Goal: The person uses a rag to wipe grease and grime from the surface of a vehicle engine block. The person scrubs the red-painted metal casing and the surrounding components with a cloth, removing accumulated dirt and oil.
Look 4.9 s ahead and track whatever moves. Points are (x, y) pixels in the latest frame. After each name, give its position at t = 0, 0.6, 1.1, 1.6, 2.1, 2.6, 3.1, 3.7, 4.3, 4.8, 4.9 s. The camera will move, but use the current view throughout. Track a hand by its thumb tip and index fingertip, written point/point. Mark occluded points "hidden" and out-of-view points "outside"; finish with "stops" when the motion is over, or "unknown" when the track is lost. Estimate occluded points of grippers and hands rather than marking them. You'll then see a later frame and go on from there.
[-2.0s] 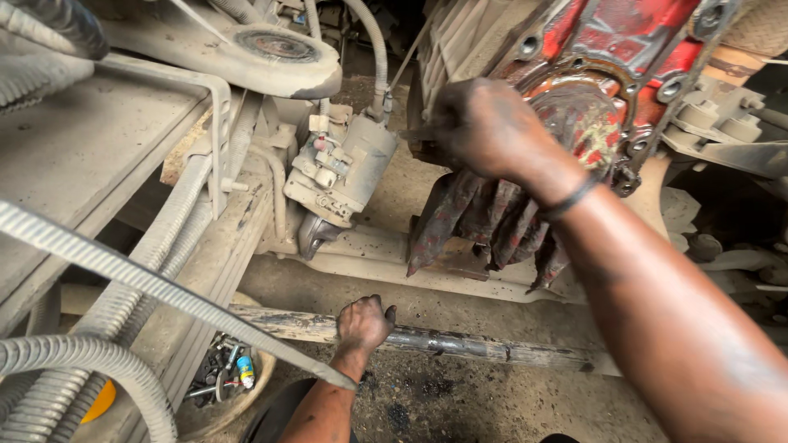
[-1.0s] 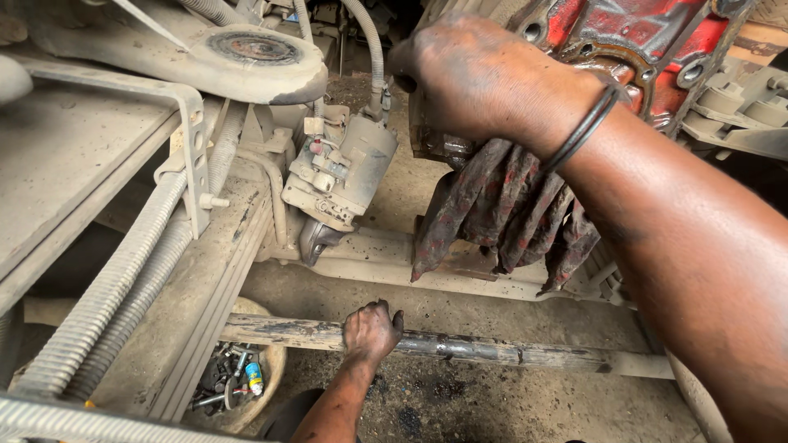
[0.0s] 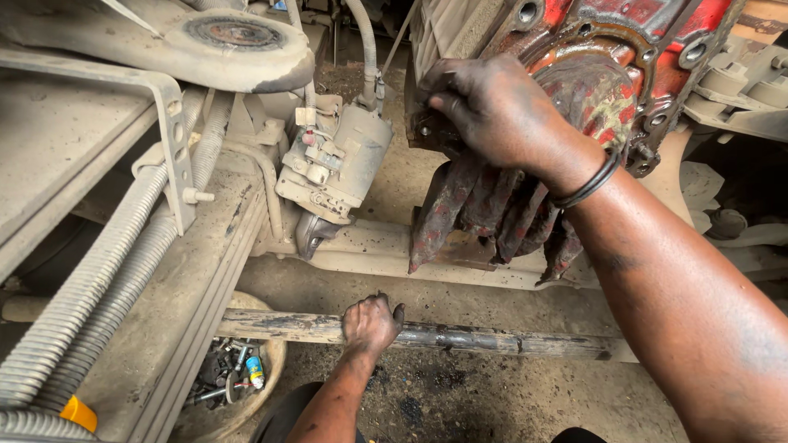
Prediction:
small dark scrubbing piece: (431, 94) (426, 97) (428, 107) (431, 105) (433, 110) (428, 93) (430, 94) (429, 107) (432, 105) (439, 104) (435, 110)
right hand: (429, 102)/(426, 88) (426, 101)/(426, 91) (433, 113)/(425, 104) (435, 112)/(429, 99) (443, 113)/(428, 99) (428, 104)/(420, 95) (437, 105)/(431, 94) (438, 112)/(425, 96) (431, 113)/(426, 104) (442, 106)/(431, 99) (440, 108)/(432, 99)

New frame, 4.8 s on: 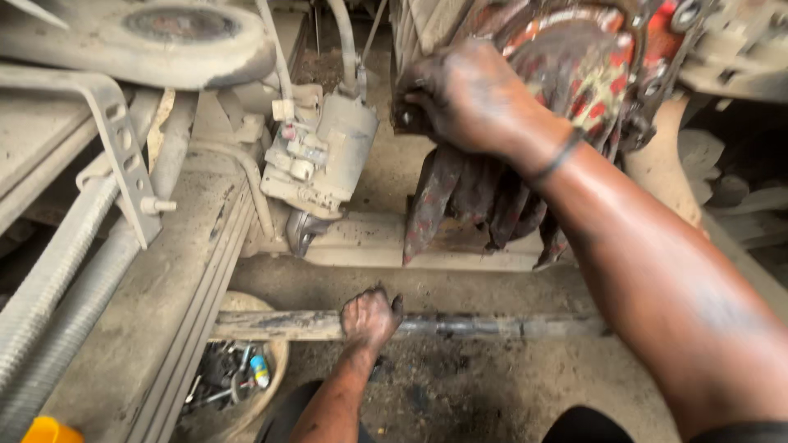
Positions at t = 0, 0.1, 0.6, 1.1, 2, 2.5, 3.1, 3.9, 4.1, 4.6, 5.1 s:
small dark scrubbing piece: (412, 90) (409, 97) (414, 80) (410, 77) (410, 68) (409, 60) (403, 67) (402, 76) (404, 71) (394, 87) (393, 78)
right hand: (416, 92)/(403, 85) (415, 94)/(404, 85) (416, 86)/(412, 78) (413, 90)/(406, 84) (399, 75)/(397, 69) (405, 75)/(404, 72) (405, 75)/(400, 70) (397, 82)/(392, 75) (396, 89)/(397, 82) (394, 88)/(388, 80) (397, 92)/(394, 86)

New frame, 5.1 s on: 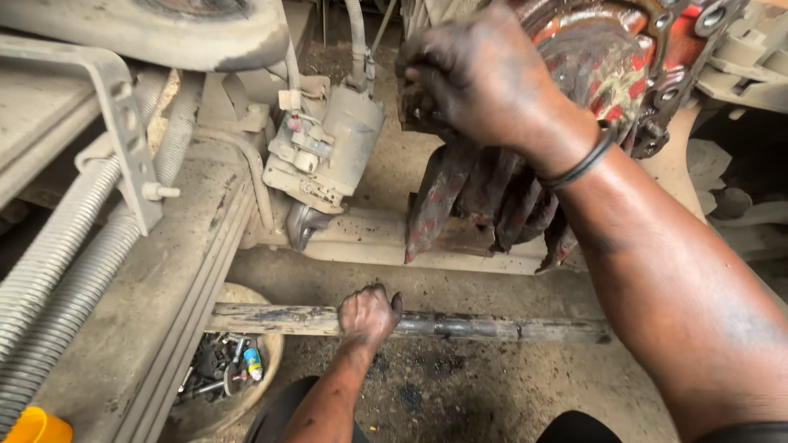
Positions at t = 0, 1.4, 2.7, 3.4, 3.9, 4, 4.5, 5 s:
small dark scrubbing piece: (414, 66) (422, 61) (419, 61) (418, 64) (419, 77) (417, 77) (413, 78) (382, 48)
left hand: (399, 297)/(380, 301) (399, 294)/(379, 298) (399, 297)/(379, 309) (399, 299)/(381, 304) (398, 298)/(380, 306) (399, 296)/(381, 301) (399, 293)/(380, 297) (372, 130)/(367, 114)
right hand: (417, 82)/(415, 75) (422, 73)/(429, 74) (419, 77)/(441, 74) (416, 82)/(418, 73) (419, 91)/(430, 82) (415, 93)/(420, 83) (408, 97)/(410, 90) (378, 70)/(391, 51)

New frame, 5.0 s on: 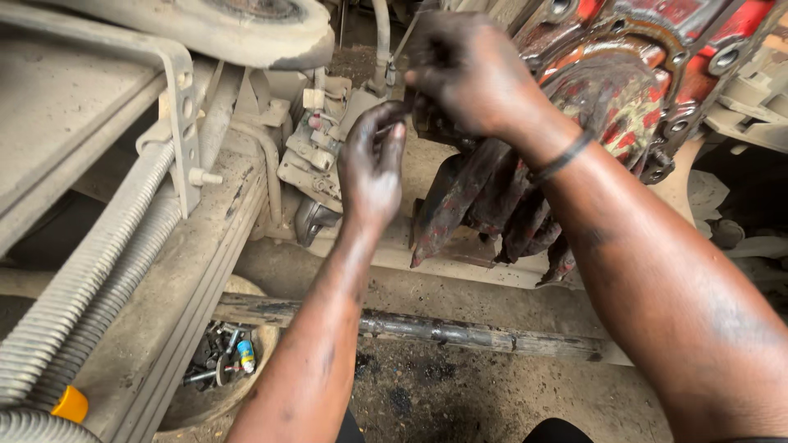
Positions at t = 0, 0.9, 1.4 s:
small dark scrubbing piece: (419, 62) (417, 21) (409, 13)
left hand: (397, 134)/(393, 119) (418, 122)/(423, 133) (412, 119)/(417, 130)
right hand: (413, 81)/(427, 65) (415, 33)/(433, 22) (417, 30)/(433, 18)

